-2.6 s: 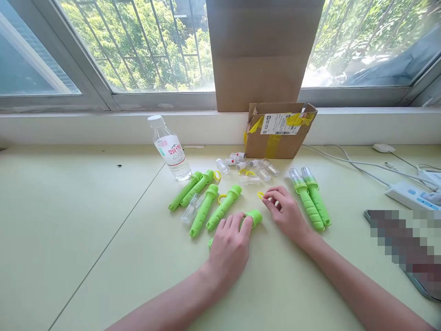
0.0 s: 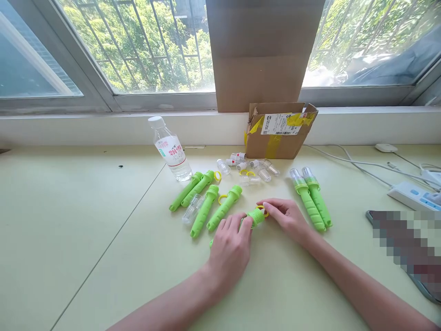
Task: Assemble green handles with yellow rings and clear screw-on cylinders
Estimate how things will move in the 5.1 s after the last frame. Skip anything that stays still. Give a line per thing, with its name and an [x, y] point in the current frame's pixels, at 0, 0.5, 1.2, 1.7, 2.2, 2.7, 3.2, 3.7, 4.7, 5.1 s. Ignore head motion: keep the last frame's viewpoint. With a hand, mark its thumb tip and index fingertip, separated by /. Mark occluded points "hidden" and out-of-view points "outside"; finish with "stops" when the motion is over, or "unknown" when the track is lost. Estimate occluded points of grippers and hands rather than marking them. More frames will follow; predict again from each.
right hand: [262, 207]/[255, 206] [254, 215]/[251, 209] [254, 216]/[266, 219] [257, 212]/[264, 216] [253, 216]/[257, 208] [254, 214]/[253, 207] [253, 217]/[261, 213] [254, 215]/[254, 205] [260, 208]/[253, 203] [260, 207]/[249, 210]

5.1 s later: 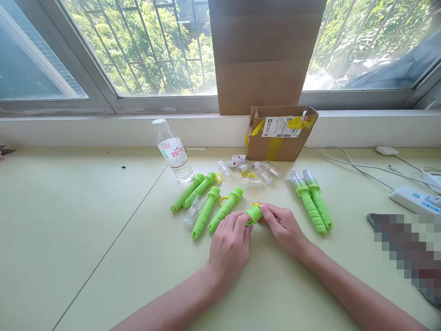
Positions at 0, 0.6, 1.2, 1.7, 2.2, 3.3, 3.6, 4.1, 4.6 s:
green plastic handle: [251, 217] [251, 218] [251, 220] [251, 220] [250, 220] [248, 223] [245, 231] [241, 236] [241, 238]
left hand: [248, 227]/[252, 223] [248, 227]/[253, 224] [248, 228]/[253, 227] [246, 228]/[252, 228] [246, 228]/[252, 227] [253, 220]/[246, 220] [254, 219]/[246, 220] [251, 217]/[243, 219] [251, 217]/[244, 217]
right hand: [261, 209]/[250, 212] [257, 216]/[262, 212] [257, 216]/[265, 216] [256, 218]/[261, 215] [256, 219]/[265, 218] [257, 220]/[263, 217] [258, 219]/[266, 218] [257, 218]/[263, 218] [256, 221]/[264, 217]

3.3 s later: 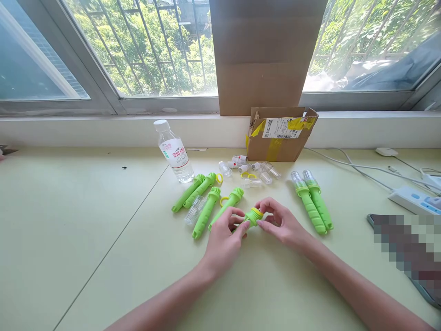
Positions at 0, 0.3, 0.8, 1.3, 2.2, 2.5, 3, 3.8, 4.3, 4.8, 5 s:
green plastic handle: [248, 223] [245, 231] [241, 236] [241, 238] [240, 240] [241, 241] [241, 239] [249, 219] stops
yellow ring: [258, 212] [259, 213] [257, 212] [257, 211] [256, 210] [256, 211] [259, 211] [265, 204] stops
left hand: [253, 220]/[246, 221] [255, 219]/[246, 220] [251, 217]/[244, 219] [251, 217]/[244, 217] [250, 215]/[244, 217] [249, 215]/[244, 216] [251, 214]/[246, 217] [259, 227]/[250, 221] [257, 223]/[250, 217] [257, 229]/[250, 223] [256, 227]/[250, 228]
right hand: [258, 220]/[263, 217] [258, 219]/[266, 219] [257, 218]/[263, 218] [256, 221]/[265, 217] [252, 225]/[265, 220] [252, 226]/[265, 219] [252, 224]/[269, 222] [258, 218]/[273, 211] stops

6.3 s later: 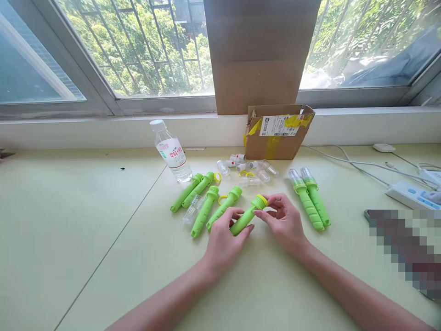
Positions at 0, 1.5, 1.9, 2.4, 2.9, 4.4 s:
left hand: [252, 225]/[247, 218] [252, 222]/[248, 222] [250, 224]/[244, 220] [252, 223]/[249, 222] [249, 220]/[249, 223] [246, 218]/[243, 216]

